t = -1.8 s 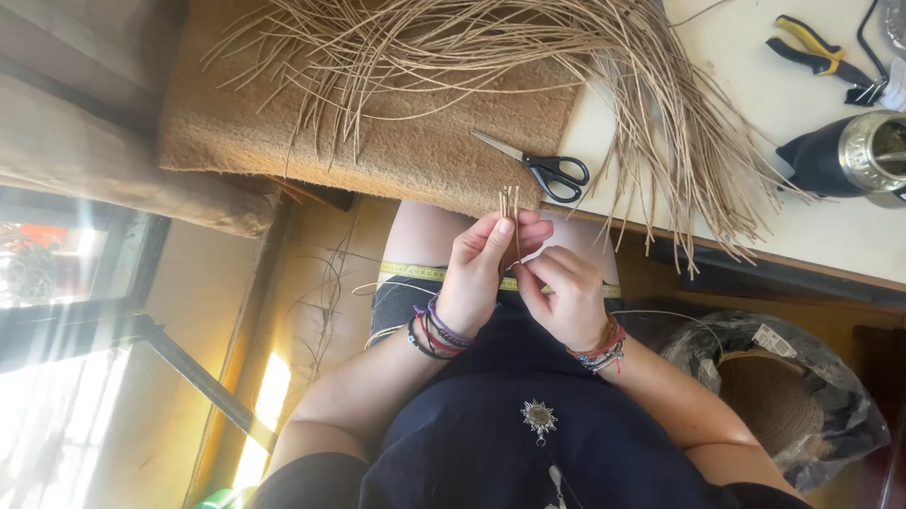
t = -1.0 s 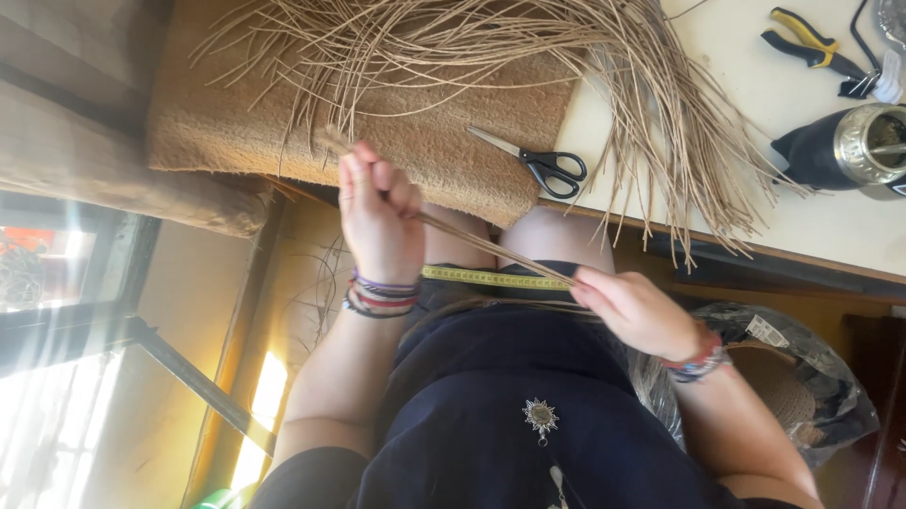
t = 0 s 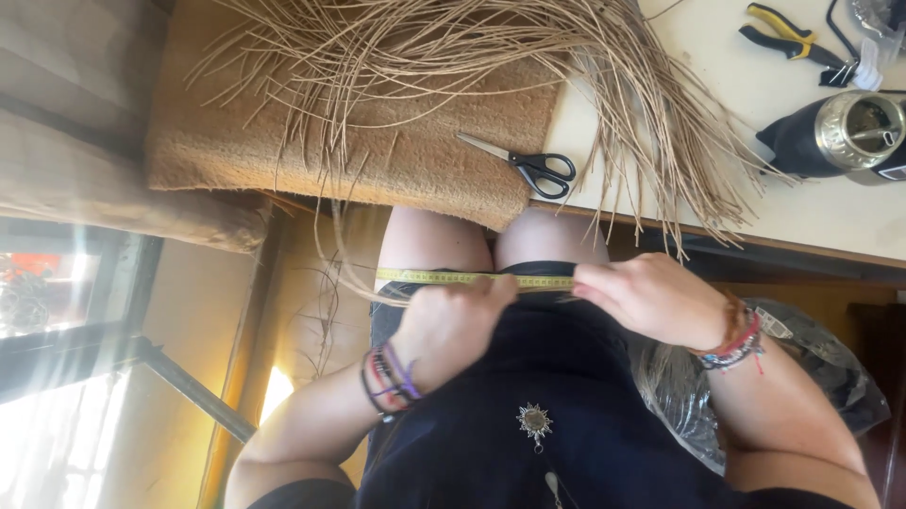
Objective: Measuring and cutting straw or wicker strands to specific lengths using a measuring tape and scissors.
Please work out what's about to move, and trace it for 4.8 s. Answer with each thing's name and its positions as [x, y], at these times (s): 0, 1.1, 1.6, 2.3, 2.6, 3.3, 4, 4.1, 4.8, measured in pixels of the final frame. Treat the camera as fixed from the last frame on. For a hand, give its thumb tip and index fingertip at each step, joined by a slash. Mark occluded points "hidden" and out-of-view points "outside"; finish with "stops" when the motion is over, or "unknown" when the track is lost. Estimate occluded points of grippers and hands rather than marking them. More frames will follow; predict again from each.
black-handled scissors: [524, 163] [524, 163] [522, 158] [564, 276] [535, 273] [536, 263] [537, 151] stops
bundle of straw strands: [460, 293] [475, 272] [439, 278] [428, 265] [437, 287] [453, 280] [469, 270] [475, 267] [591, 149]
long uncut straw cord: hidden [544, 262] [555, 239] [565, 222] [592, 246] [620, 264] [561, 247] [528, 244] hidden
left hand: [499, 301]/[506, 294] [481, 277]/[479, 271] [490, 255]/[487, 265] [460, 238]/[467, 259] [490, 261]/[492, 253] [500, 265]/[514, 283] [492, 266]/[505, 284] [498, 260]/[511, 280] [472, 260]/[473, 238]
right hand: [585, 292]/[564, 280] [578, 261]/[560, 256] [543, 184]/[537, 168] [566, 319]/[556, 295] [524, 313]/[518, 284] [532, 295]/[531, 296] [530, 207]/[519, 187] [524, 273]/[514, 242] [687, 170]/[669, 172]

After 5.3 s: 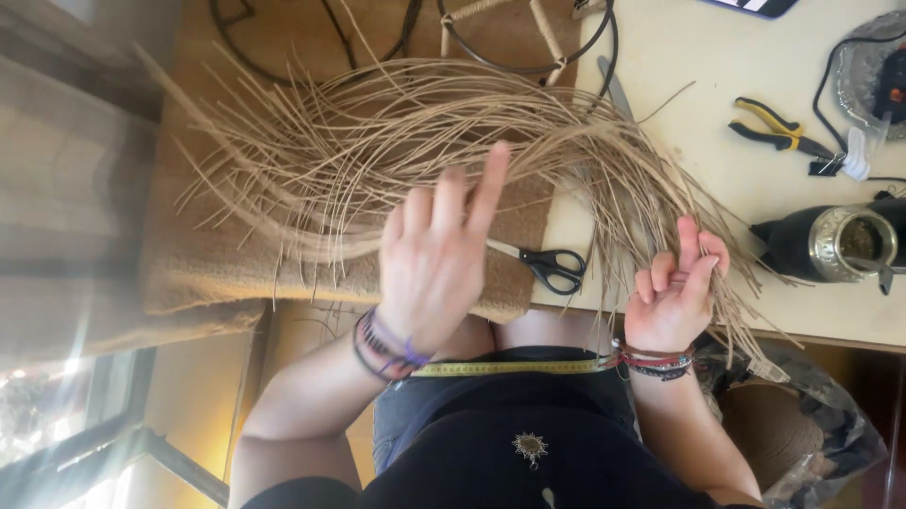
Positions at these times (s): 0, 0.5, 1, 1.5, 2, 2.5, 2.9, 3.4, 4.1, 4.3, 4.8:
yellow measuring tape: [495, 368] [495, 368] [514, 362] [498, 358] [512, 425] [521, 422] [516, 386] [528, 413] [522, 386] [524, 389] [532, 390]
long uncut straw cord: hidden hidden [624, 352] [538, 373] [563, 376] [541, 393] [559, 368] [545, 413] [533, 419] stops
left hand: [460, 214]/[500, 146] [539, 234]/[570, 216] [493, 384]/[499, 368] [446, 366]/[444, 362] outside [509, 497]/[509, 478] [469, 432]/[461, 420] [512, 464]/[518, 443] [522, 425]/[520, 405] stops
right hand: [717, 258]/[702, 245] [635, 236]/[640, 202] [699, 275]/[624, 266] [546, 388]/[534, 385] [578, 383]/[578, 381] [549, 401]/[550, 404] [580, 382]/[571, 384] [550, 405]/[531, 402] [538, 417]/[539, 412] [543, 419]/[543, 415] [534, 421]/[538, 424]

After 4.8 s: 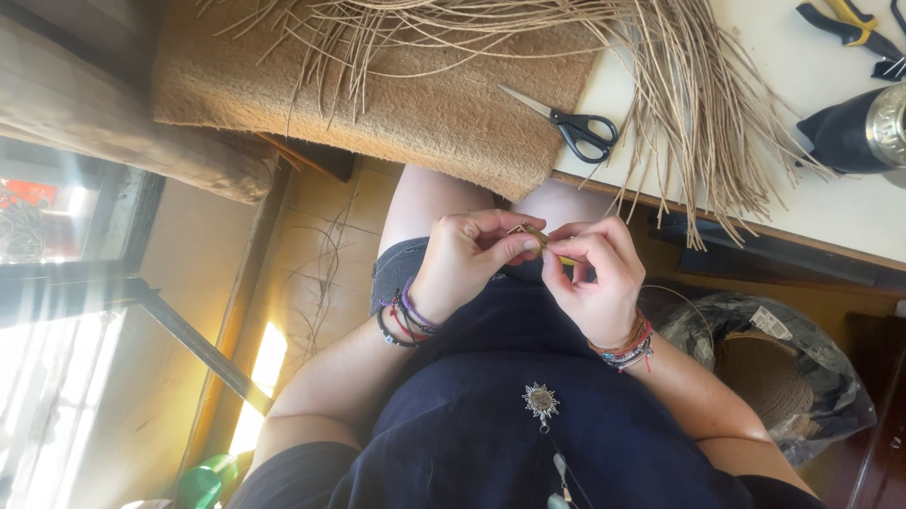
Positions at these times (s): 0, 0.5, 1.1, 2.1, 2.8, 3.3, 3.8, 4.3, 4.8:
yellow measuring tape: [542, 245] [529, 234] [483, 226] [506, 250] [536, 264] [537, 256] [540, 262] [537, 261] [518, 269]
long uncut straw cord: [545, 242] [529, 231] [483, 224] [506, 249] hidden hidden hidden hidden [497, 288]
left hand: [535, 240]/[537, 225] [519, 218]/[518, 210] [364, 173]/[366, 178] [403, 219]/[390, 221] [539, 260]/[526, 257] [436, 238]/[421, 241] [430, 238]/[417, 244] [431, 239]/[416, 247] [455, 246]/[444, 235]
right hand: [546, 246]/[550, 246] [548, 245]/[536, 246] [600, 268]/[589, 271] [629, 275]/[620, 277] [584, 269]/[577, 268] [640, 270]/[633, 268] [647, 280]/[636, 278] [643, 278]/[634, 276] [599, 283]/[593, 282]

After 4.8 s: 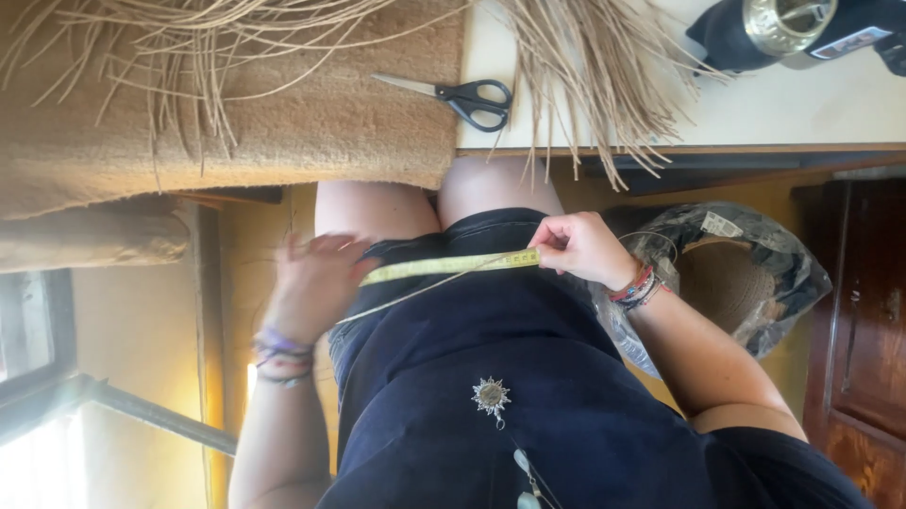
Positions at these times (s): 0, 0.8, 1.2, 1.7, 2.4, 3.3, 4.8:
black-handled scissors: [452, 96] [452, 96] [455, 103] [498, 264] [451, 276] [428, 124] [428, 124]
yellow measuring tape: [450, 264] [430, 286] stops
long uncut straw cord: [439, 286] [533, 231] [493, 221] [484, 205] [504, 237] [447, 226] [475, 236]
thin bundle of straw strands: hidden hidden hidden hidden [407, 285] [398, 257] [425, 254]
left hand: [381, 260]/[368, 249] [487, 233]/[486, 233] [435, 233]/[435, 235] [403, 227]/[415, 230] [416, 267]/[425, 293] [411, 255]/[420, 267] [219, 222]/[156, 182]
right hand: [537, 252]/[531, 252] [551, 177]/[540, 162] [470, 126]/[477, 102] [504, 315]/[487, 267] [456, 313]/[460, 292] [462, 207]/[453, 227] [506, 248]/[507, 263]

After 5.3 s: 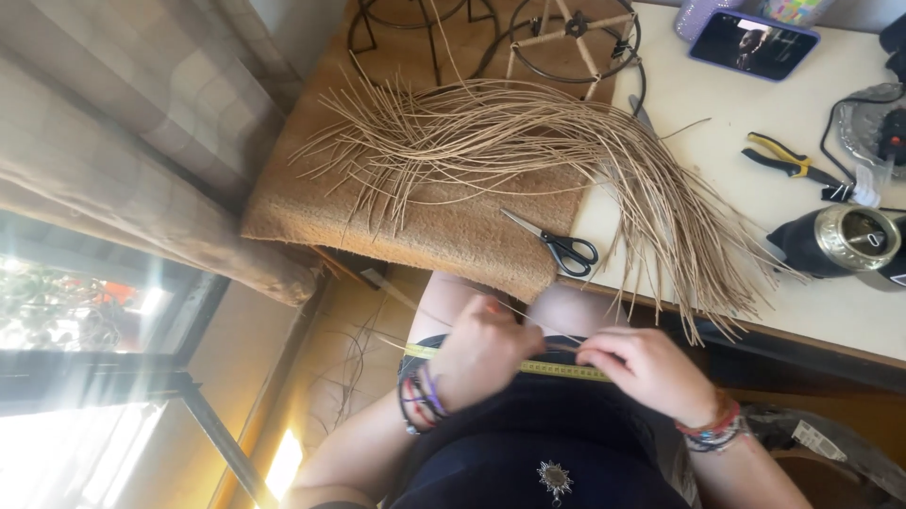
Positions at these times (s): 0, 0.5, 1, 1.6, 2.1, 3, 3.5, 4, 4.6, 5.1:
black-handled scissors: [553, 243] [553, 243] [553, 243] [553, 243] [553, 243] [594, 369] [555, 345] [550, 353] [560, 247] [555, 248]
long uncut straw cord: [562, 341] [552, 344] [546, 316] [561, 347] [550, 312] [587, 298] [615, 325] [619, 337] [588, 309] [554, 305]
thin bundle of straw strands: [488, 339] [531, 345] [498, 307] [494, 350] [476, 341] [468, 323] [491, 334] [489, 342] [486, 325] [490, 303]
left hand: [518, 346]/[534, 349] [559, 379]/[546, 303] [435, 302]/[439, 307] [530, 356]/[524, 357] [525, 324]/[522, 332] [505, 296]/[511, 314] [535, 327]/[541, 346] [534, 341]/[542, 360] [516, 321]/[521, 339] [511, 285]/[534, 286]
right hand: [584, 357]/[576, 360] [581, 348]/[578, 356] [645, 336]/[638, 342] [587, 346]/[584, 352] [570, 308]/[571, 311] [596, 427]/[583, 382] [546, 402]/[541, 357] [550, 402]/[552, 377] [581, 264]/[576, 246] [556, 314]/[544, 315]

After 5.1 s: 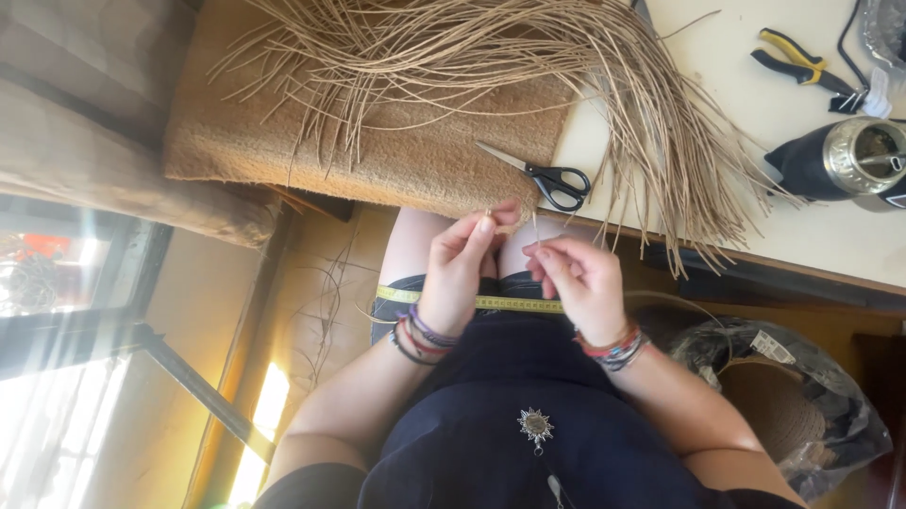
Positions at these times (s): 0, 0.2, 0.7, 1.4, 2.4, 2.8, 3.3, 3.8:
long uncut straw cord: [538, 240] [641, 310] [645, 300] [534, 287] [682, 297] [537, 262] [528, 288] [564, 248]
thin bundle of straw strands: [467, 243] [500, 248] [505, 247] [513, 293] [479, 309] [473, 257] [502, 292] [458, 274]
left hand: [490, 222]/[516, 222] [509, 222]/[534, 216] [519, 225]/[543, 226] [529, 273]/[519, 210] [549, 314]/[548, 255] [430, 259]/[436, 255] [536, 321]/[523, 241] [500, 253]/[494, 275]
right hand: [539, 250]/[526, 252] [529, 251]/[514, 251] [523, 245]/[506, 244] [555, 289]/[547, 295] [544, 293]/[549, 297] [635, 272]/[629, 278] [552, 285]/[546, 286] [562, 192]/[556, 161]

